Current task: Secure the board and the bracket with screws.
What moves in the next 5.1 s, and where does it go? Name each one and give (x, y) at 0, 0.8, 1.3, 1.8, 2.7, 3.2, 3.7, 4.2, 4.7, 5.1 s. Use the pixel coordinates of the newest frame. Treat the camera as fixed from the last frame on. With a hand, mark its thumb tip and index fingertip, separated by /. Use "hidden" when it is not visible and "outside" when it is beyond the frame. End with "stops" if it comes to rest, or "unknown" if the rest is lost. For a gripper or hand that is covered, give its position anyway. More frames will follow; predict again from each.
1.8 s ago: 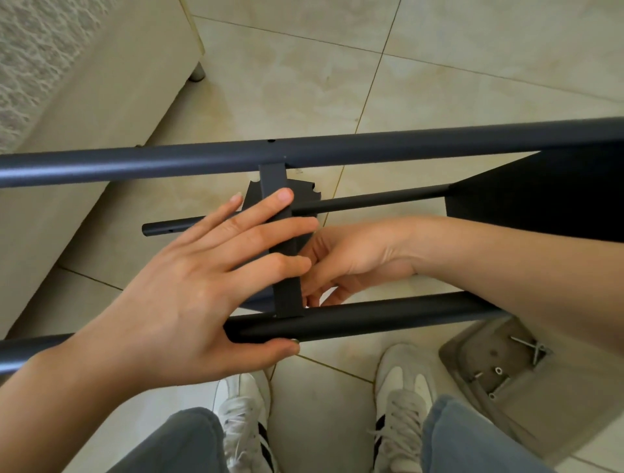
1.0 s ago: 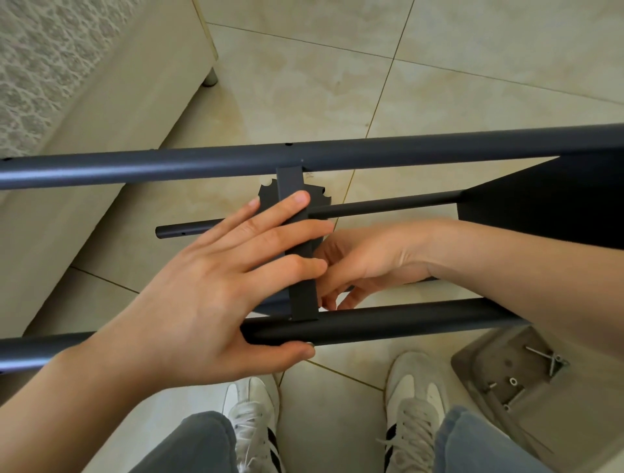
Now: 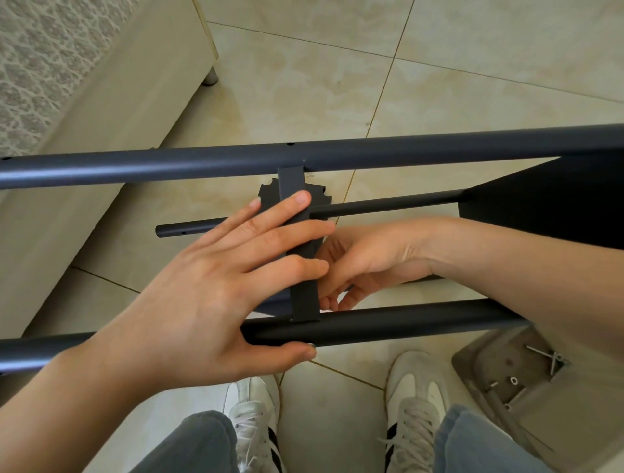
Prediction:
black shelf rack with four poles: (298, 242) (298, 243) (297, 243) (296, 243) (297, 243) (297, 241) (296, 240) (296, 229) (295, 221) (295, 231)
left hand: (317, 345)/(323, 273) (319, 345)/(322, 274) (317, 347)/(323, 273) (316, 345)/(322, 272) (316, 349)/(320, 277) (317, 347)/(321, 273) (314, 341)/(321, 268) (312, 323)/(318, 252) (306, 273)/(310, 203) (266, 255)/(281, 226)
right hand: (308, 300)/(314, 308) (309, 298)/(305, 302) (304, 296)/(299, 301) (308, 294)/(302, 301) (310, 296)/(302, 299) (309, 299)/(301, 301) (311, 294)/(298, 297) (304, 277)/(299, 288) (334, 238)/(314, 236) (349, 241)/(322, 214)

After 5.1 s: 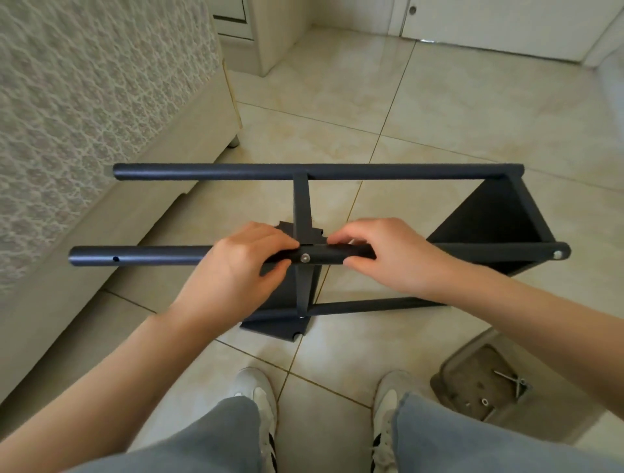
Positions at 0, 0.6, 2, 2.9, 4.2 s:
black shelf rack with four poles: (304, 249) (303, 248) (345, 127) (440, 123) (486, 152)
left hand: (284, 264)/(296, 244) (238, 243)/(243, 243) (330, 17)/(307, 14) (418, 30)/outside (418, 113)/(454, 18)
right hand: (342, 258)/(323, 239) (356, 256)/(347, 242) (395, 192)/(397, 165) (516, 177)/(520, 148) (497, 279)/(504, 245)

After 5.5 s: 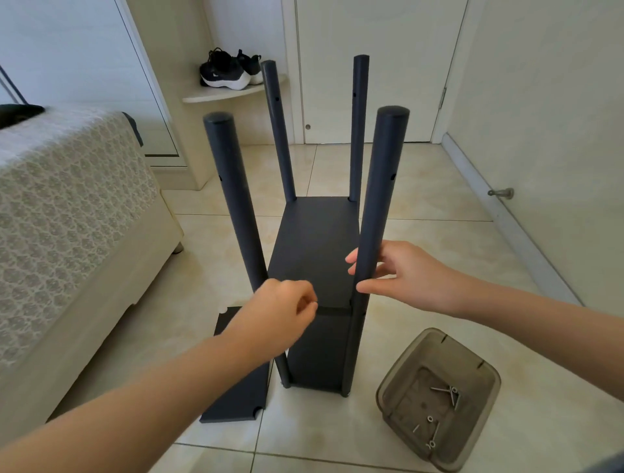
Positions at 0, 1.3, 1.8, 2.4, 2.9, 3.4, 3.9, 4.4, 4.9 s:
silver screw: hidden hidden hidden hidden (396, 376) (426, 331) (390, 322) (379, 317) (378, 313)
left hand: (312, 299)/(313, 306) (377, 311)/(360, 267) (379, 310)/(355, 276) (374, 311)/(353, 280) (374, 311)/(352, 281) (375, 309)/(359, 277) (357, 311)/(355, 323) (355, 300)/(361, 311) (356, 301)/(363, 313)
right hand: (354, 282)/(347, 262) (427, 340)/(421, 335) (454, 397)/(449, 395) (449, 392)/(443, 389) (409, 383)/(418, 383) (431, 348)/(433, 353) (395, 328)/(393, 341) (382, 329)/(379, 334) (380, 317)/(375, 326)

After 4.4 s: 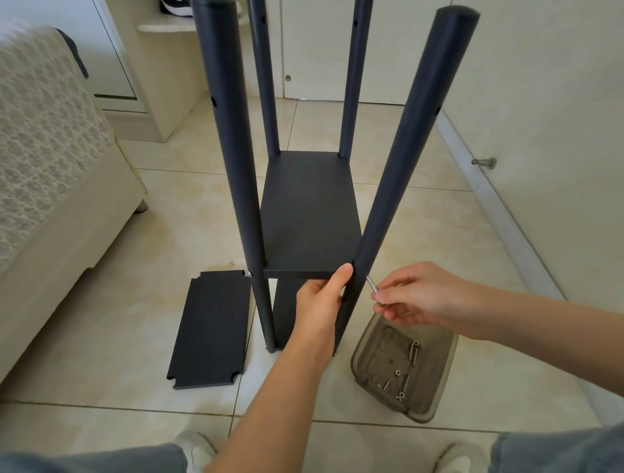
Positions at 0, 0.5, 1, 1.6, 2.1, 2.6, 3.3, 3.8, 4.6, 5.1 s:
right hand: (374, 297)/(371, 302) (372, 284)/(366, 294) (370, 294)/(363, 290) (371, 286)/(368, 293) (373, 286)/(370, 298) (371, 288)/(372, 298) (373, 285)/(376, 296) (389, 303)/(386, 300) (359, 286)/(364, 263) (356, 283)/(352, 265)

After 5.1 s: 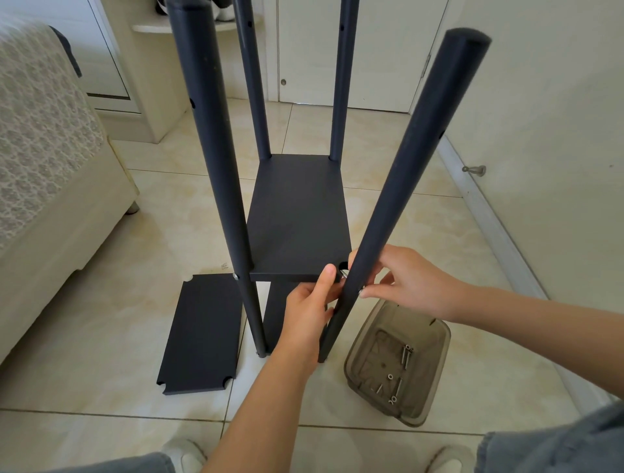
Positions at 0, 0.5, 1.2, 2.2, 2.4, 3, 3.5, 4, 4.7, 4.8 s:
black shelf rack with four poles: (298, 216) (301, 217) (305, 220) (300, 218) (298, 218) (295, 217) (298, 220) (303, 224) (308, 223) (309, 222)
left hand: (331, 267)/(345, 281) (334, 273)/(334, 277) (337, 272)/(335, 280) (356, 290)/(340, 271) (351, 287)/(337, 269) (350, 281)/(324, 246) (346, 282)/(320, 252) (343, 277)/(318, 262) stops
right hand: (351, 287)/(348, 269) (351, 285)/(353, 263) (348, 287)/(345, 254) (347, 260)/(339, 267) (342, 266)/(334, 268) (343, 267)/(340, 265) (394, 308)/(394, 319) (393, 362)/(395, 367) (397, 371)/(390, 364) (399, 363)/(392, 358)

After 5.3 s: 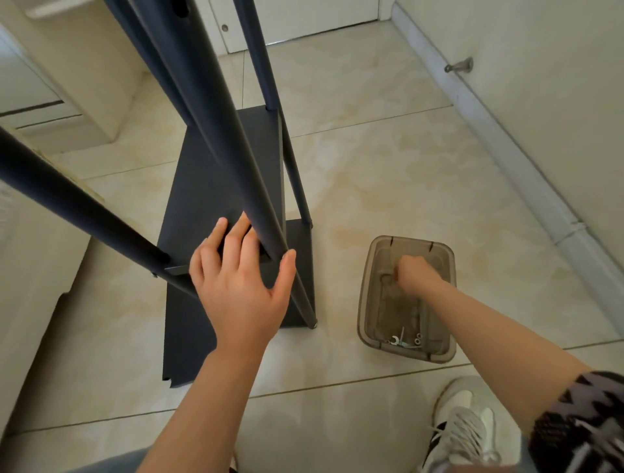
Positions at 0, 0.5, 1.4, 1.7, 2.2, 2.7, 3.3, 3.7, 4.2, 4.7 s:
black shelf rack with four poles: (222, 190) (221, 188) (167, 181) (142, 173) (119, 178) (122, 247) (157, 275) (159, 282) stops
silver screw: hidden hidden (231, 261) (211, 249) hidden hidden hidden hidden hidden (179, 338)
left hand: (282, 243)/(261, 234) (294, 247)/(266, 230) (242, 239)/(226, 206) (195, 217)/(183, 190) (145, 218)/(134, 190) (140, 297)/(127, 269) (177, 331)/(173, 308) (180, 340)/(170, 317) (171, 338)/(180, 340) (179, 337)/(158, 303)
right hand: (407, 278)/(401, 281) (329, 232)/(331, 238) (250, 233)/(247, 242) (227, 213)/(222, 224) (213, 214)/(211, 220) (209, 245)/(211, 244) (225, 272)/(227, 270) (225, 283)/(229, 280) (226, 289)/(230, 285) (226, 289)/(229, 289)

